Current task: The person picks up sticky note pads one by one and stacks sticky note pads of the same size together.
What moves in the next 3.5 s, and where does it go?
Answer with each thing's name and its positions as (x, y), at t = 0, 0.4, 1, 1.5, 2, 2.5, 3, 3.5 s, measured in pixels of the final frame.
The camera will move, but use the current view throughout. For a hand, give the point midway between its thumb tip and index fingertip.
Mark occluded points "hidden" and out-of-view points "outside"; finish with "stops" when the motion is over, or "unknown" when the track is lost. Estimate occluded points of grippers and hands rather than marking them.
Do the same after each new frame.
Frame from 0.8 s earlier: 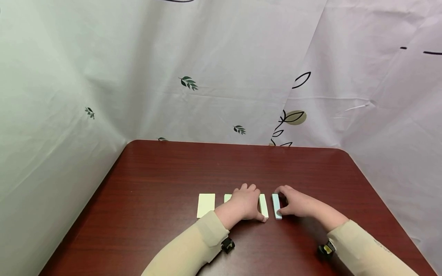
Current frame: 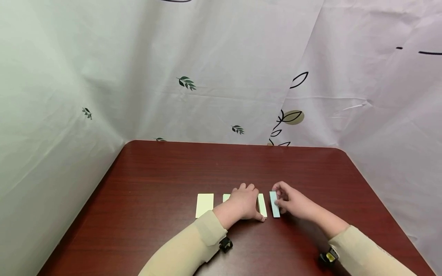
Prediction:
narrow light blue sticky note pad: (275, 204) (269, 204) (266, 204) stops
right hand: (273, 199) (266, 197) (263, 199) stops

